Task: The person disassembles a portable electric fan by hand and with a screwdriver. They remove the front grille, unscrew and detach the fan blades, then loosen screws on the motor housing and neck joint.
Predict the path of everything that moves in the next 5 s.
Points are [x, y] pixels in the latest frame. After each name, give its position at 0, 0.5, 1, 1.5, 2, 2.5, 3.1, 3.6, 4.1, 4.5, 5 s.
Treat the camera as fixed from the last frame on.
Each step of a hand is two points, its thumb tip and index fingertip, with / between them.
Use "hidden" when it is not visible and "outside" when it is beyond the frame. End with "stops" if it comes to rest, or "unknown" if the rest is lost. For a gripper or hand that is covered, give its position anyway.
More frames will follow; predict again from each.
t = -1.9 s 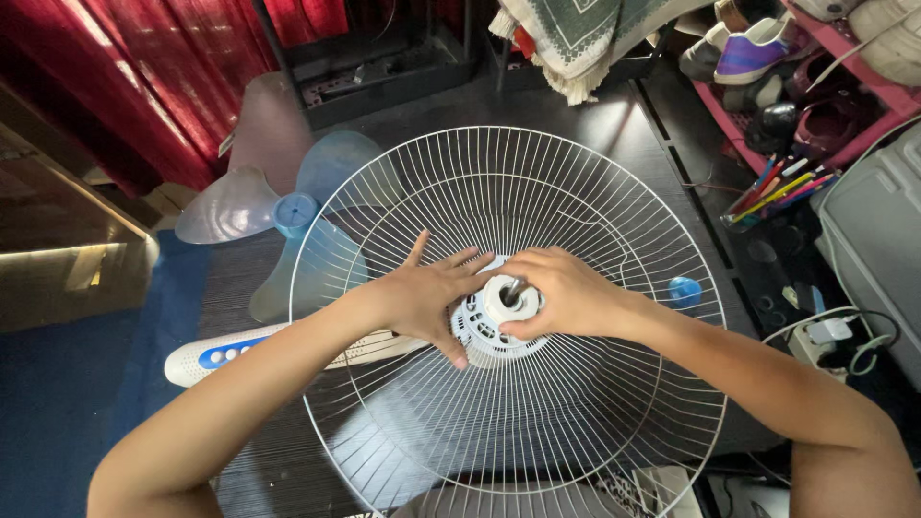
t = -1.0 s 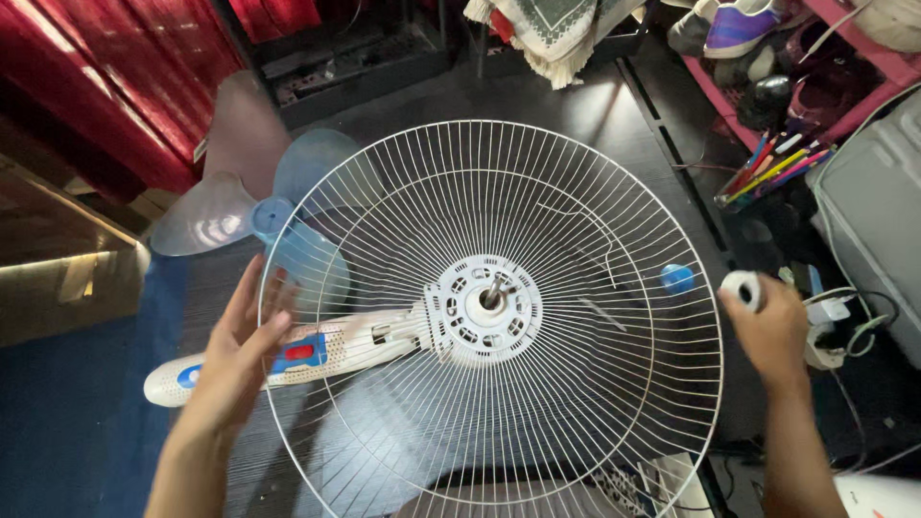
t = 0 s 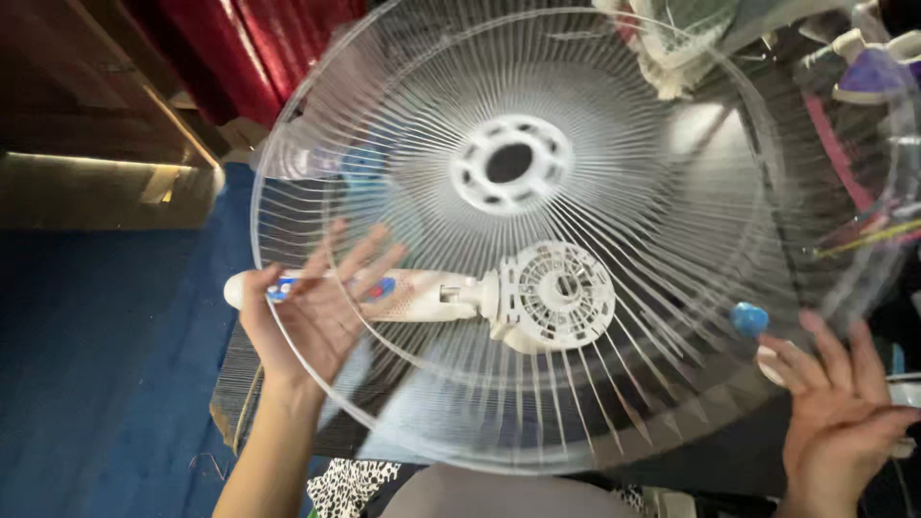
white wire fan grille: [511, 163] [355, 159] [389, 169] [393, 163] stops
white fan body with motor: [420, 295] [420, 295] [420, 295] [420, 295] [424, 310] [426, 310] [440, 299] [457, 291] [457, 291] [457, 291] [456, 301]
black-handled screwdriver: hidden [678, 299] [678, 299] [678, 299] [689, 305] [735, 271] [732, 270] [739, 272] [645, 299] [621, 293] [608, 289]
left hand: [274, 268]/[349, 223] [256, 234]/[258, 216] [295, 229]/[293, 225] [486, 309]/[477, 249] [538, 340]/[504, 251] [533, 357]/[503, 266] [515, 367]/[500, 276] [448, 274]/[460, 246] [510, 310]/[498, 249] [561, 304]/[564, 297] [549, 307]/[556, 299]
right hand: [903, 408]/[861, 320] [896, 405]/[839, 341] [730, 356]/[723, 318] [699, 327]/[715, 309] [704, 334]/[718, 322] [756, 303]/[766, 295] [760, 286]/[733, 256] [772, 291]/[744, 249] [736, 281]/[704, 313] [715, 278]/[677, 306] [687, 278]/[646, 303]

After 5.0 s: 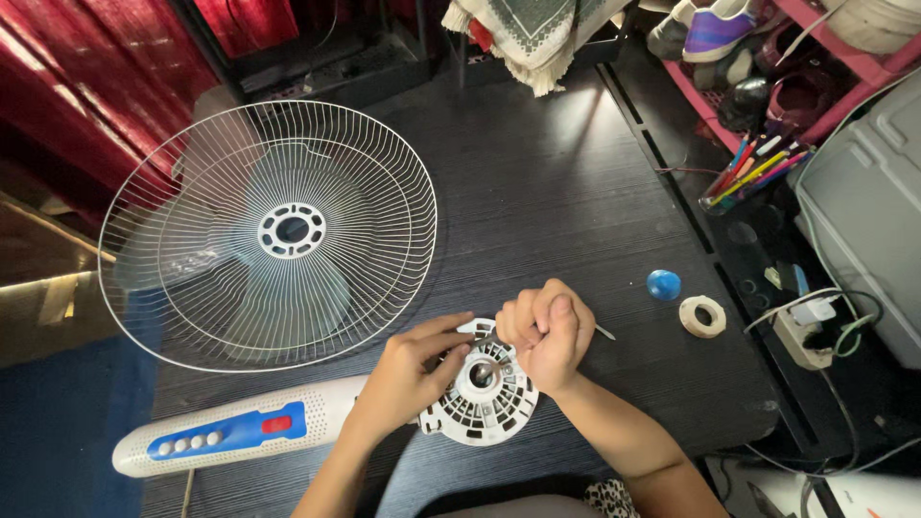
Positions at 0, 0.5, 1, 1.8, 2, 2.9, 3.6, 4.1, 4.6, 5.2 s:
white fan body with motor: [330, 410] [320, 413] [308, 405] [310, 398] [309, 400] [314, 403] stops
black-handled screwdriver: [497, 334] hidden hidden [513, 321] [493, 312] [482, 310] [461, 317] [477, 308] [480, 307] [480, 316]
left hand: [463, 351]/[470, 340] [465, 353]/[470, 338] [463, 357]/[466, 339] [461, 357]/[464, 337] [462, 355]/[464, 334] [462, 357]/[463, 339] [462, 357]/[465, 337] [464, 355]/[466, 337] [466, 358]/[465, 336] [453, 365]/[466, 311]
right hand: [570, 298]/[546, 327] [514, 285]/[516, 318] [528, 287]/[520, 324] [511, 326]/[506, 348] [497, 325]/[483, 317] [462, 322]/[476, 292] [449, 342]/[457, 296] [464, 322]/[473, 285] [463, 322]/[477, 288] [483, 320]/[490, 289]

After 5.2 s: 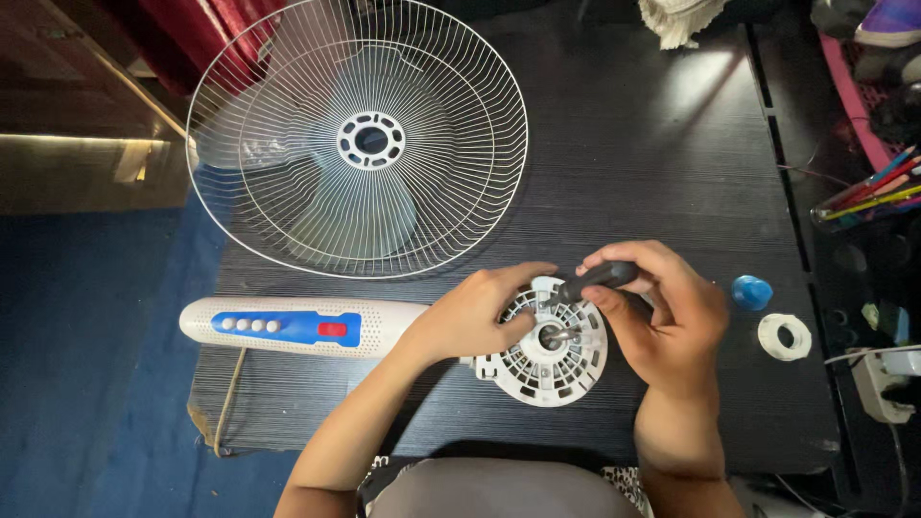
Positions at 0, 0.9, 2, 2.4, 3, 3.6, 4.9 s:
black-handled screwdriver: [590, 281] [585, 290] [566, 282] [562, 293] [571, 295] [568, 292] [467, 277]
left hand: [526, 319]/[551, 267] [524, 320]/[547, 271] [559, 309]/[564, 275] [559, 314]/[555, 285] [571, 313]/[574, 276] [577, 316]/[576, 277] [519, 268]/[490, 264]
right hand: [584, 284]/[604, 252] [553, 304]/[601, 275] [572, 291]/[574, 241] [561, 306]/[561, 282] [561, 331]/[569, 289] [571, 331]/[579, 283] [540, 308]/[543, 298]

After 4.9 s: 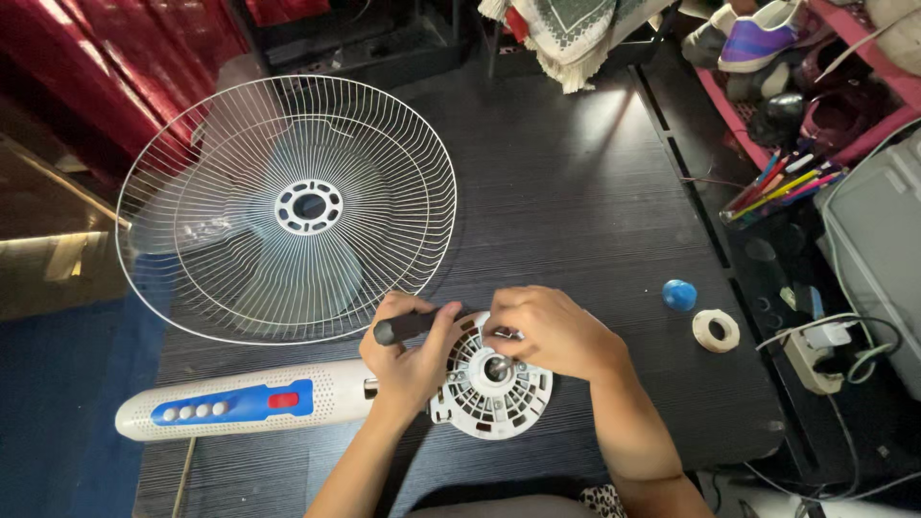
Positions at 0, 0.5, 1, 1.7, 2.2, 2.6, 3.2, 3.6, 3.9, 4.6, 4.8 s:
black-handled screwdriver: [413, 325] [416, 327] [415, 331] [533, 362] [533, 338] [537, 334] [548, 335] [550, 357] [546, 352] [557, 352] [543, 344]
left hand: [460, 309]/[432, 310] [458, 308]/[430, 313] [466, 312]/[436, 303] [558, 388]/[550, 330] [555, 365]/[544, 318] [556, 361]/[548, 308] [539, 364]/[549, 341] [553, 379]/[530, 346] [546, 377]/[543, 339] [548, 373]/[541, 337] [545, 368]/[547, 331]
right hand: [489, 343]/[492, 333] [562, 262]/[563, 252] [582, 259]/[586, 255] [540, 392]/[523, 323] [539, 361]/[528, 308] [540, 357]/[534, 303] [541, 360]/[579, 321] [556, 357]/[538, 336] [548, 374]/[524, 331] [565, 382]/[559, 348] [559, 354]/[558, 336]

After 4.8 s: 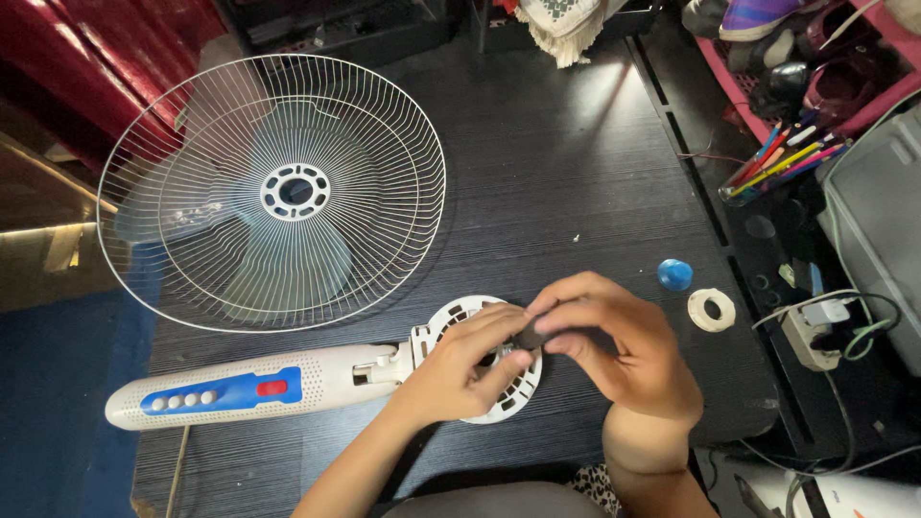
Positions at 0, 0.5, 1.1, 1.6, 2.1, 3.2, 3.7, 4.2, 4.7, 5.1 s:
black-handled screwdriver: [531, 335] [540, 340] [532, 335] [530, 336] [526, 329] [434, 289] stops
left hand: [534, 359]/[537, 321] [535, 362]/[532, 329] [527, 351]/[537, 316] [531, 360]/[533, 325] [538, 357]/[523, 323] [461, 295]/[442, 285] stops
right hand: [547, 345]/[547, 327] [550, 371]/[542, 334] [554, 352]/[546, 327] [545, 352]/[541, 332] [544, 342]/[550, 311] [532, 357]/[522, 350] [529, 360]/[529, 345] [599, 255]/[601, 238] [591, 251]/[593, 246] [593, 243]/[596, 240]

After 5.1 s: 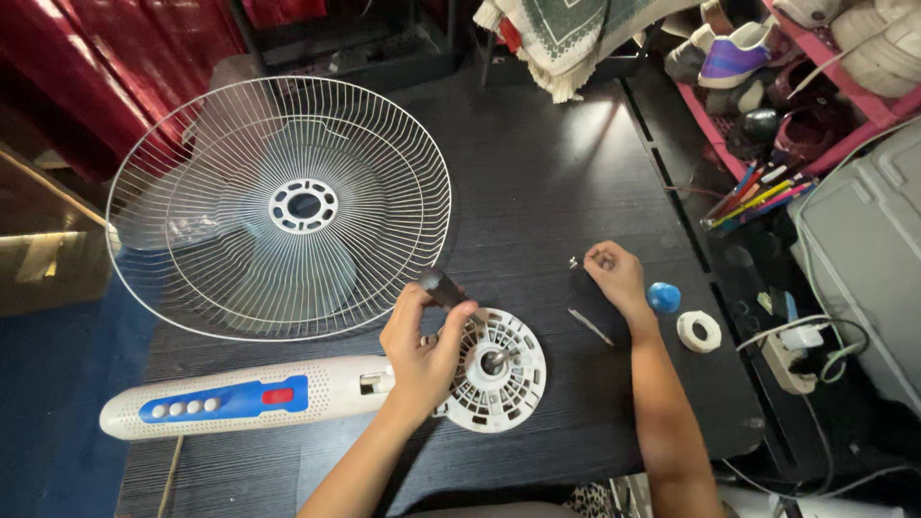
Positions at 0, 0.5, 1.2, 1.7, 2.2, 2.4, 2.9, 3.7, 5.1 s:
black-handled screwdriver: [449, 294] [449, 293] [457, 287] [469, 278] [470, 276] [468, 278] [447, 307] [497, 364] [554, 395]
left hand: [471, 302]/[453, 296] [473, 304]/[455, 298] [483, 303]/[470, 297] [492, 305]/[477, 297] [490, 306]/[479, 294] [479, 294]/[471, 287] [457, 327]/[463, 301] [497, 392]/[497, 379] [529, 407]/[529, 377]
right hand: [586, 260]/[589, 258] [585, 263]/[588, 261] [584, 262]/[586, 260] [584, 261]/[586, 261] [582, 263]/[585, 262] [589, 249]/[591, 248] [579, 251]/[578, 248] [581, 363]/[578, 350] [564, 404]/[552, 387]

